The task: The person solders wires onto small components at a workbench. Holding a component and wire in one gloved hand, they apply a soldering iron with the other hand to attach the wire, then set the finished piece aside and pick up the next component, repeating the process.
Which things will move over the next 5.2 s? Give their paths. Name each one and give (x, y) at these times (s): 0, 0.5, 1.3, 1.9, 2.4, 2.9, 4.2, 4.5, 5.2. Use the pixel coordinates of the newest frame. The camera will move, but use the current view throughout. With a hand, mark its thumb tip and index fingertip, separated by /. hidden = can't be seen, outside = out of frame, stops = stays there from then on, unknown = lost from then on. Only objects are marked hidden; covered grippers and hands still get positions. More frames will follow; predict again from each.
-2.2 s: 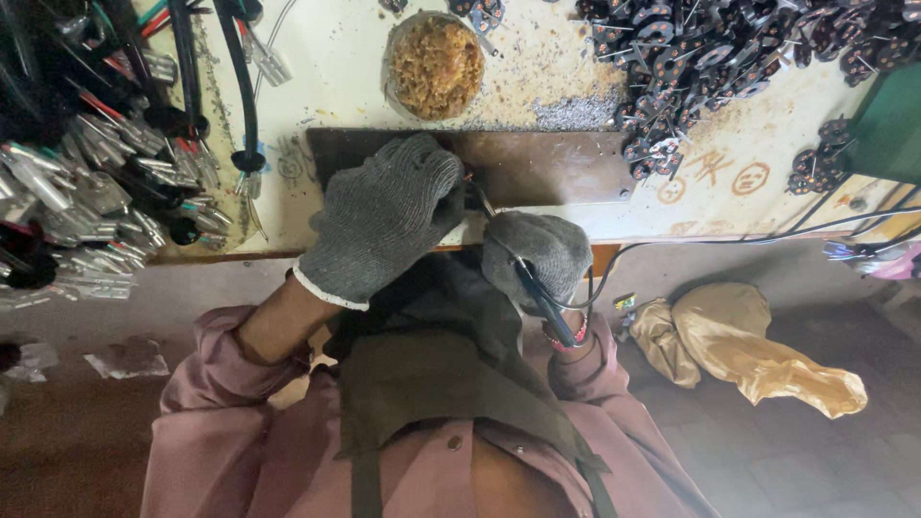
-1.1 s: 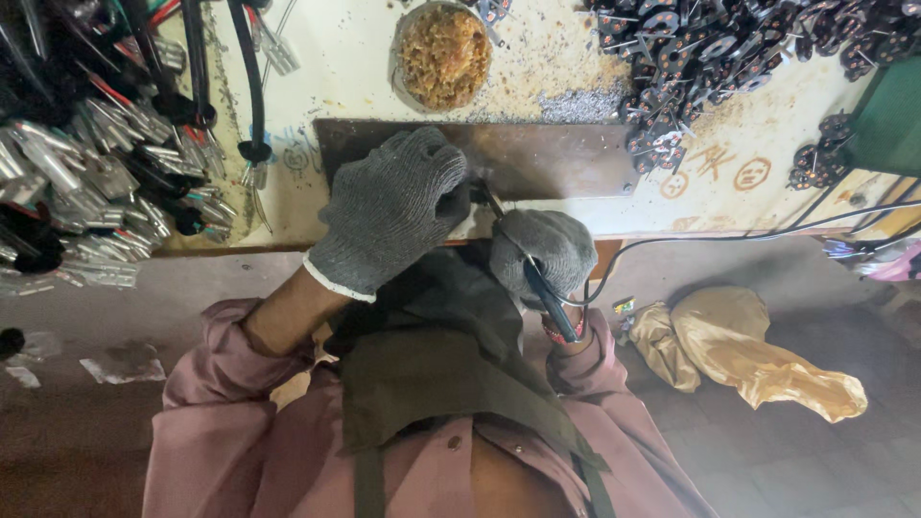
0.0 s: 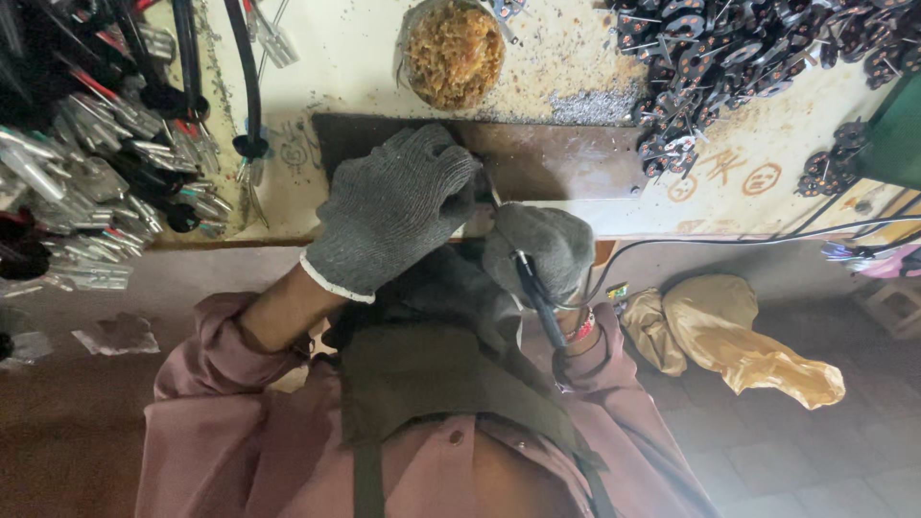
soldering iron: (522, 265) (533, 263) (564, 260) (607, 253) (570, 225) (623, 280) (591, 269) (594, 225) (594, 282)
small black round component with wires: (479, 176) (481, 175) (443, 172) (444, 167) (445, 167) (449, 170) hidden hidden hidden
left hand: (467, 198)/(463, 170) (464, 197)/(453, 176) (425, 189)/(417, 186) (433, 181)/(421, 183) (433, 184)/(423, 184) (438, 189)/(430, 185) (637, 174)/(679, 106) outside (463, 273)/(453, 243)
right hand: (491, 234)/(502, 221) (495, 236)/(511, 221) (547, 228)/(566, 200) (586, 165)/(619, 164) (550, 200)/(549, 170) (582, 237)/(609, 205) (595, 190)/(604, 179) (573, 186)/(566, 177) (576, 213)/(580, 207)

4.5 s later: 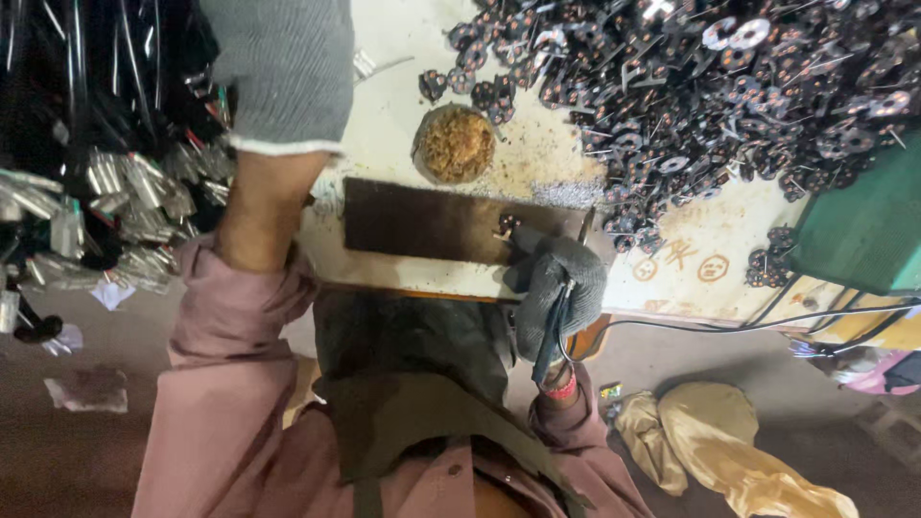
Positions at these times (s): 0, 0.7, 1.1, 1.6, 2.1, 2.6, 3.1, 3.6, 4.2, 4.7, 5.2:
soldering iron: (564, 295) (558, 338) (552, 313) (541, 315) (537, 321) (548, 316) (554, 321) (554, 326) (552, 310) (540, 294) (542, 305)
small black round component: (509, 224) (509, 224) (509, 224) (509, 224) (509, 224) (509, 224) (509, 224) (509, 224) (509, 224) (503, 231) (468, 231)
black cable with red and green wires: hidden (456, 302) (452, 257) (463, 274) (469, 279) (473, 291) (472, 292) (475, 290) (478, 280) hidden hidden
left hand: (327, 2)/outside (445, 322)/(440, 297) (438, 268)/(439, 253) (448, 273)/(447, 258) (450, 298)/(454, 276) (458, 298)/(465, 291) (458, 297)/(455, 303) (458, 291)/(461, 288) (466, 291)/(465, 279) (414, 191)/(400, 182) (443, 250)/(440, 235)
right hand: (547, 259)/(541, 253) (543, 276)/(548, 272) (530, 289)/(542, 277) (482, 289)/(538, 268) (481, 299)/(519, 276) (500, 294)/(539, 268) (512, 303)/(552, 262) (482, 309)/(541, 266) (515, 278)/(535, 270) (500, 250)/(540, 244) (488, 299)/(505, 265)

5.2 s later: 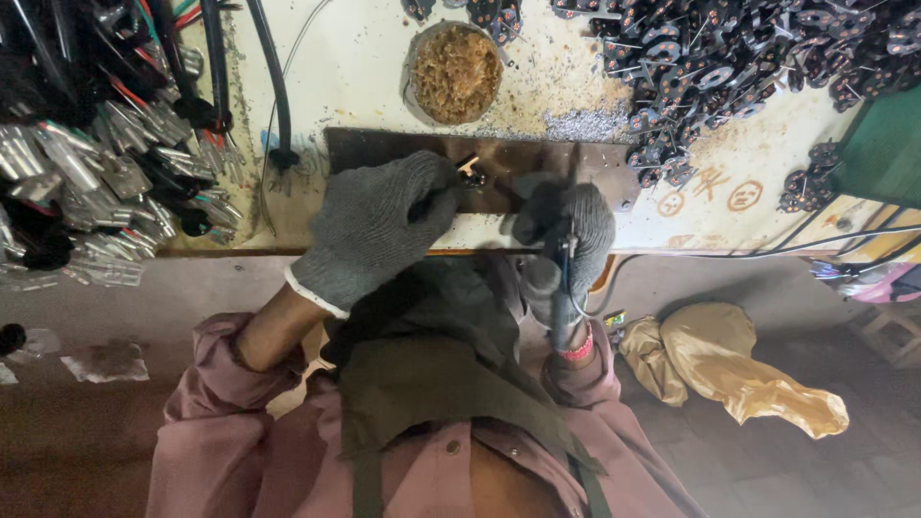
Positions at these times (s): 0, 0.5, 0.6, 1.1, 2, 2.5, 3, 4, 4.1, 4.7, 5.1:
soldering iron: (566, 252) (538, 274) (538, 273) (523, 273) (529, 272) (539, 272) (532, 269) (591, 244) (614, 257) (587, 263) (533, 230)
small black round component: (473, 176) (473, 176) (473, 176) (475, 171) (474, 172) (476, 172) (474, 170) (475, 173) (472, 178) (489, 187) (489, 184)
black cable with red and green wires: hidden hidden hidden (317, 259) (318, 258) (317, 258) (316, 255) (317, 248) (317, 248) (328, 236) (332, 232)
left hand: (450, 199)/(445, 182) (457, 199)/(454, 178) (458, 198)/(455, 177) (468, 204)/(461, 183) (465, 206)/(462, 186) (465, 212)/(463, 185) (466, 209)/(463, 183) (466, 202)/(463, 187) (464, 204)/(461, 189) (483, 213)/(471, 198) (488, 215)/(475, 195)
right hand: (506, 250)/(521, 210) (513, 249)/(520, 234) (511, 250)/(518, 233) (485, 252)/(506, 236) (496, 258)/(508, 238) (502, 250)/(514, 232) (512, 252)/(516, 244) (566, 228)/(567, 213) (597, 251)/(599, 224) (543, 230)/(559, 210) (514, 195)/(532, 183)

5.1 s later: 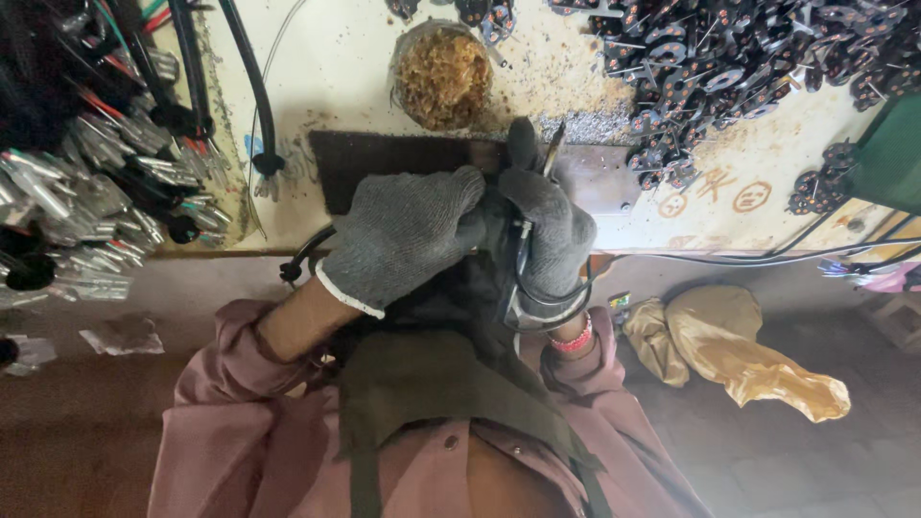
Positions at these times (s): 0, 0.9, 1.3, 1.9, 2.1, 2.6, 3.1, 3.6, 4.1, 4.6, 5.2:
soldering iron: (524, 237) (534, 270) (514, 262) (547, 252) (566, 253) (554, 241) (554, 291) (572, 266) (572, 268) (555, 261) (528, 258)
small black round component: (480, 188) (479, 180) (474, 176) (479, 177) (484, 177) (492, 179) (480, 233) (478, 197) (438, 179) (407, 140) (476, 189)
black cable with red and green wires: (319, 237) (330, 269) (482, 230) (465, 210) (469, 213) (479, 211) (472, 225) (479, 231) (442, 200) (405, 173) (472, 209)
left hand: (480, 220)/(466, 198) (470, 195)/(455, 191) (478, 208)/(453, 183) (453, 220)/(450, 204) (456, 222)/(451, 204) (468, 227)/(463, 210) (457, 228)/(452, 228) (465, 253)/(463, 234) (435, 210)/(424, 199) (405, 195)/(394, 184) (461, 214)/(460, 195)
right hand: (506, 200)/(524, 190) (470, 243)/(489, 221) (472, 240)/(500, 213) (489, 226)/(542, 201) (503, 219)/(555, 196) (529, 216)/(567, 182) (495, 249)/(524, 246) (508, 243)/(544, 221) (518, 219)/(570, 216) (505, 212)/(531, 193) (484, 221)/(508, 198)

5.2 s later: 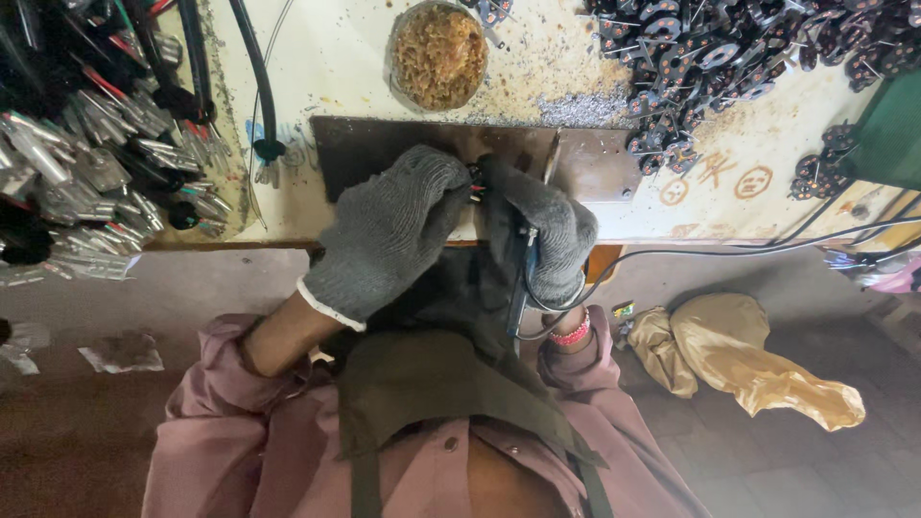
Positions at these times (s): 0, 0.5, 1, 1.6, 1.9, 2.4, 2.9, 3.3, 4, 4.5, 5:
soldering iron: (530, 242) (527, 237) (536, 273) (518, 271) (516, 270) (533, 271) (518, 265) (517, 263) (572, 256) (621, 270) (546, 244)
small black round component: (476, 173) (475, 168) (477, 172) (477, 182) (476, 174) (479, 178) (476, 168) (477, 167) (475, 167) (436, 162) (432, 155)
left hand: (461, 198)/(460, 179) (460, 188)/(457, 174) (463, 190)/(455, 175) (462, 212)/(461, 178) (462, 206)/(457, 178) (462, 209)/(458, 179) (465, 218)/(456, 184) (464, 212)/(458, 179) (469, 203)/(458, 180) (424, 180)/(414, 178) (427, 165)/(414, 154)
right hand: (485, 206)/(508, 180) (474, 197)/(490, 161) (513, 246)/(522, 217) (487, 237)/(500, 230) (495, 236)/(498, 230) (490, 238)/(505, 227) (492, 231)/(495, 224) (489, 241)/(496, 225) (551, 222)/(563, 210) (583, 196)/(592, 178) (513, 186)/(531, 159)

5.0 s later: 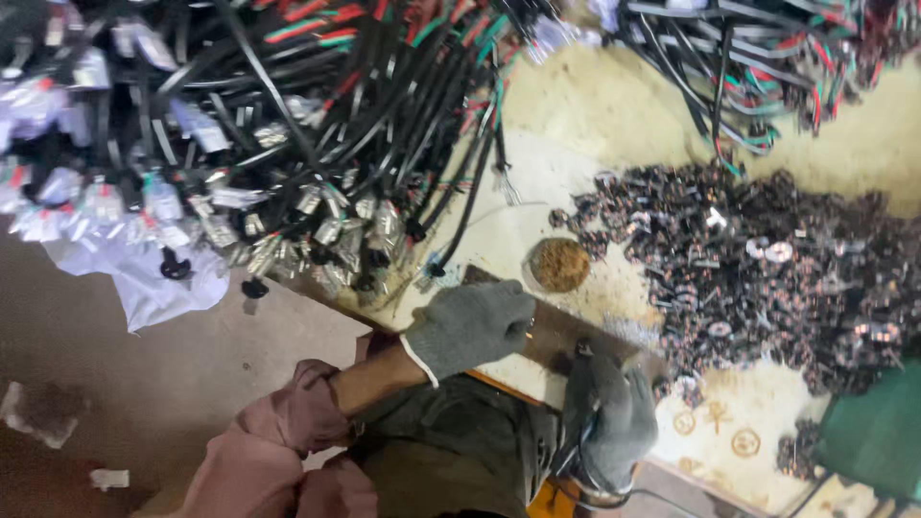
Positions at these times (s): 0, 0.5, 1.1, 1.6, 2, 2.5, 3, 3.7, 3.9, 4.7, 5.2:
soldering iron: (591, 417) (613, 397) (657, 406) (623, 406) (652, 409) (623, 490) (620, 412) (608, 438) (611, 439) (663, 447) (588, 422)
small black round component: (530, 325) (532, 325) (534, 328) (536, 334) (533, 332) (544, 343) (543, 349) (557, 367) hidden hidden hidden
black cable with red and green wires: hidden hidden hidden hidden hidden hidden hidden (506, 363) (724, 283) hidden hidden
small black round component: hidden hidden hidden hidden hidden (567, 360) (602, 343) (607, 334) stops
black cable with red and green wires: (473, 191) (473, 191) (473, 191) (473, 191) (473, 191) (473, 191) (473, 191) (473, 191) (489, 228) (556, 392) (551, 361)
left hand: (523, 330)/(518, 320) (524, 330)/(520, 317) (525, 329)/(521, 318) (523, 332)/(519, 332) (520, 336)/(518, 332) (531, 343)/(530, 338) (530, 352)/(529, 345) (503, 365)/(513, 336) (632, 339)/(646, 318) (514, 413)/(535, 383) (522, 376)/(522, 369)
right hand: (575, 368)/(598, 351) (589, 356)/(612, 345) (634, 352)/(657, 351) (591, 360)/(633, 361) (634, 360)/(668, 354) (601, 405)/(613, 393) (581, 375)/(609, 367) (593, 406)/(597, 398) (605, 412)/(615, 403) (605, 392)/(617, 377) (580, 389)/(586, 385)

